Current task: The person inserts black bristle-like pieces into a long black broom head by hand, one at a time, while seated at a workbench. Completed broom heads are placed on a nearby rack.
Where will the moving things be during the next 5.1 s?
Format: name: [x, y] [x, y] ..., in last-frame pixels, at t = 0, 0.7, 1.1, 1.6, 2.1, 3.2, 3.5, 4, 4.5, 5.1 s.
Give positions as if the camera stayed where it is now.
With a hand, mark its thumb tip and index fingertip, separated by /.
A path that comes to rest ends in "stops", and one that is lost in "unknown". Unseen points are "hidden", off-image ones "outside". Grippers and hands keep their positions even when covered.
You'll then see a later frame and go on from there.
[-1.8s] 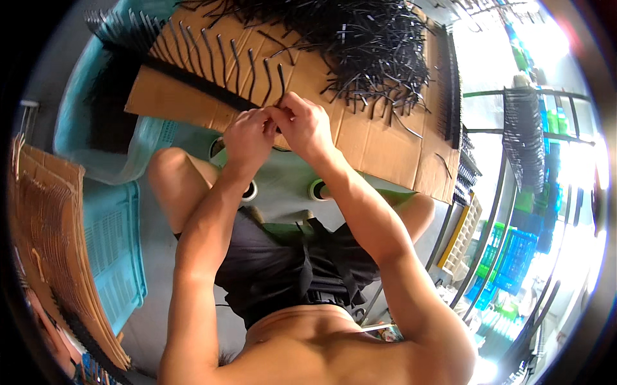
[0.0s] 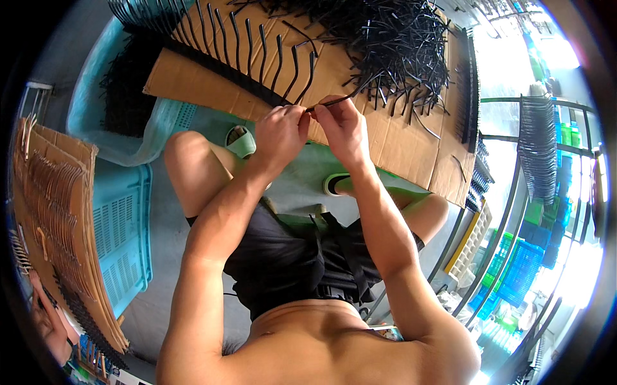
long black toothed strip: [222, 69] [223, 70] [224, 66] [323, 122] [451, 159] [508, 167] [524, 166] hidden hidden hidden
long black toothed strip: hidden hidden hidden hidden [515, 118] [489, 100] [506, 104] [446, 94] [353, 119] [346, 117]
left hand: [306, 113]/[302, 113] [306, 114]/[301, 111] [194, 89]/[190, 104] [212, 67]/[211, 65] [297, 114]/[305, 105] [454, 126]/[456, 113] [478, 123]/[476, 106] [321, 143]/[339, 125] [191, 107]/[176, 81] [227, 78]/[223, 76]
right hand: [320, 108]/[322, 105] [315, 111]/[319, 107] [322, 123]/[325, 122] [375, 170]/[366, 171] [456, 164]/[444, 158] [519, 178]/[514, 177] [527, 172]/[526, 169] [423, 92]/[419, 88] [327, 113]/[328, 116] [366, 94]/[390, 88]

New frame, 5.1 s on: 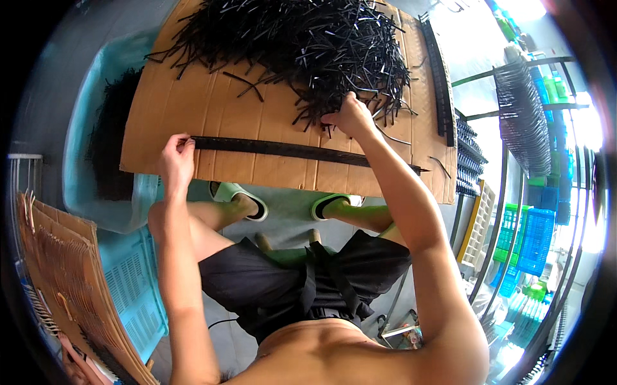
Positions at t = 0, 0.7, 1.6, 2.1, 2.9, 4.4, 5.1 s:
long black toothed strip: [305, 152] [308, 150] [295, 151] [298, 149] [302, 152] [303, 150] [269, 156]
small bunch of curved black pieces: hidden [282, 85] [226, 99] [241, 88] [244, 97] hidden hidden
left hand: [189, 139]/[186, 138] [218, 135]/[213, 134] [217, 133]/[213, 137] [228, 135]/[223, 136] [227, 133]/[224, 132] [240, 132]/[236, 134] [220, 133]/[216, 130]
right hand: [323, 120]/[346, 105] [280, 89]/[276, 95] [217, 118]/[219, 113] [233, 104]/[231, 100] [229, 114]/[233, 113] [264, 81]/[264, 73] [225, 87]/[231, 81]

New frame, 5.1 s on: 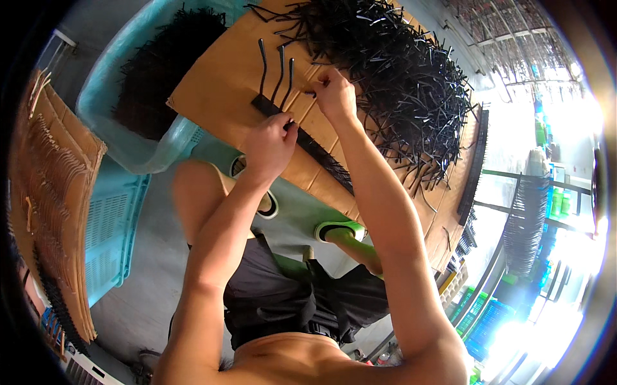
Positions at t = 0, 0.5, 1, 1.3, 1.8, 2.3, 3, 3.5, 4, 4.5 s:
small bunch of curved black pieces: [319, 87] [335, 103] [336, 104] [327, 109] [322, 112] [348, 120] hidden hidden hidden hidden
small bunch of curved black pieces: hidden hidden hidden hidden hidden hidden hidden [354, 104] [347, 86] [333, 110]
left hand: [294, 125]/[290, 120] [298, 132]/[293, 124] [296, 134]/[289, 128] [293, 134]/[288, 136] [292, 132]/[289, 130] [301, 142]/[295, 138] [294, 134]/[287, 133] [300, 141]/[292, 135] [299, 131]/[290, 128] [297, 132]/[291, 131]
right hand: [315, 83]/[321, 80] [329, 114]/[341, 112] [326, 117]/[328, 114] [309, 123]/[314, 128] [302, 127]/[309, 124] [323, 125]/[325, 118] [328, 126]/[326, 113] [368, 106]/[365, 99] [345, 95]/[352, 90] [311, 119]/[316, 121]

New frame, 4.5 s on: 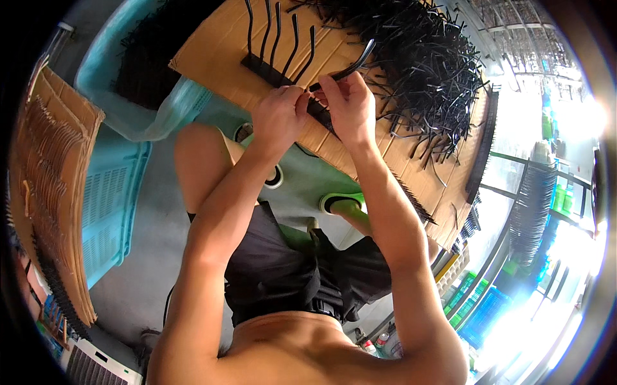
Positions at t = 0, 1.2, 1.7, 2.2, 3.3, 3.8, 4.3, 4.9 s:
long black toothed strip: [346, 136] [347, 134] [347, 139] [340, 132] [344, 135] [339, 137] [341, 133] [329, 122]
small bunch of curved black pieces: [345, 71] [354, 81] [343, 77] hidden hidden hidden hidden hidden
small bunch of curved black pieces: hidden hidden hidden [385, 108] [376, 86] [344, 87] [367, 92] hidden
left hand: [306, 94]/[301, 93] [317, 101]/[311, 100] [312, 101]/[305, 101] [298, 89]/[288, 98] [318, 100]/[311, 95] [316, 101]/[309, 102] [325, 112]/[320, 109] [304, 94]/[292, 97]
right hand: [322, 79]/[327, 83] [329, 89]/[334, 92] [319, 89]/[328, 95] [382, 103]/[386, 100] [367, 90]/[363, 90] [326, 97]/[330, 95] [342, 102]/[342, 98] [389, 104]/[387, 99]

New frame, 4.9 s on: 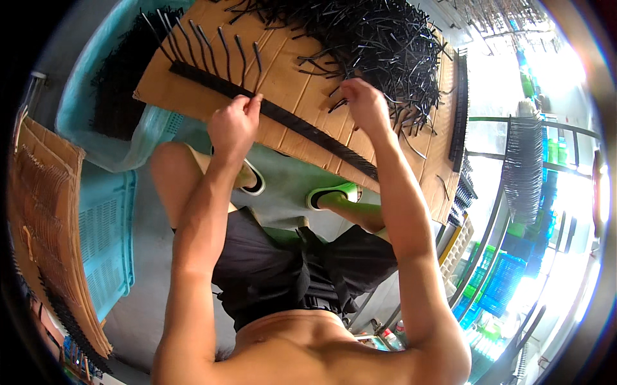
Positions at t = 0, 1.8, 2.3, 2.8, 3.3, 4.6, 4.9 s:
curved black plastic piece: [339, 101] [264, 72] [267, 70] [267, 69] hidden hidden hidden
small bunch of curved black pieces: hidden [288, 92] [304, 65] [297, 76] [277, 79] [302, 88] [290, 85]
left hand: [258, 97]/[248, 103] [271, 104]/[263, 103] [271, 105]/[264, 102] [269, 104]/[263, 107] [268, 104]/[262, 103] [278, 111]/[272, 116] [278, 112]/[272, 110]
right hand: [345, 88]/[343, 84] [308, 97]/[301, 89] [294, 78]/[293, 73] [282, 91]/[281, 85] [274, 102]/[276, 94] [282, 101]/[287, 96] [278, 109]/[284, 100]

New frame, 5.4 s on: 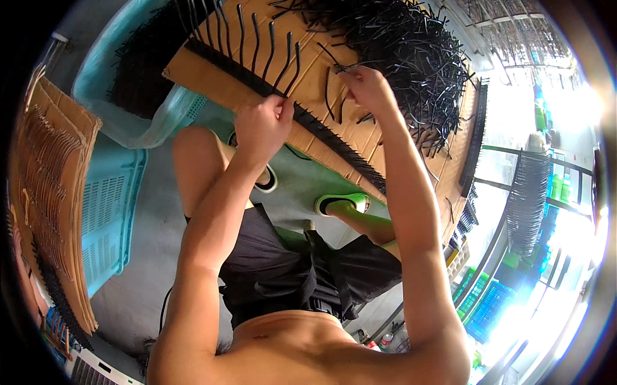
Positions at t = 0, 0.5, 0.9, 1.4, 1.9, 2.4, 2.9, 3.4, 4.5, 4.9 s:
long black toothed strip: [299, 115] [302, 116] [300, 115] [296, 111] [301, 115] [302, 111] [302, 114] [283, 98] [289, 101] [288, 102]
small bunch of curved black pieces: hidden hidden [351, 85] [335, 81] [333, 87] [354, 93] [330, 91] hidden hidden hidden
left hand: [292, 103]/[283, 103] [306, 111]/[299, 106] [305, 105]/[297, 103] [299, 102]/[294, 99] [296, 102]/[291, 103] [308, 114]/[303, 107] [305, 111]/[300, 111] [293, 102]/[287, 103] [302, 101]/[295, 97] [299, 101]/[294, 95]
right hand: [342, 80]/[344, 83] [333, 115]/[339, 115] [361, 93]/[355, 85] [315, 88]/[317, 84] [309, 96]/[306, 92] [327, 97]/[330, 91] [313, 105]/[319, 99] [332, 60]/[319, 51] [334, 80]/[340, 79] [321, 83]/[324, 90]

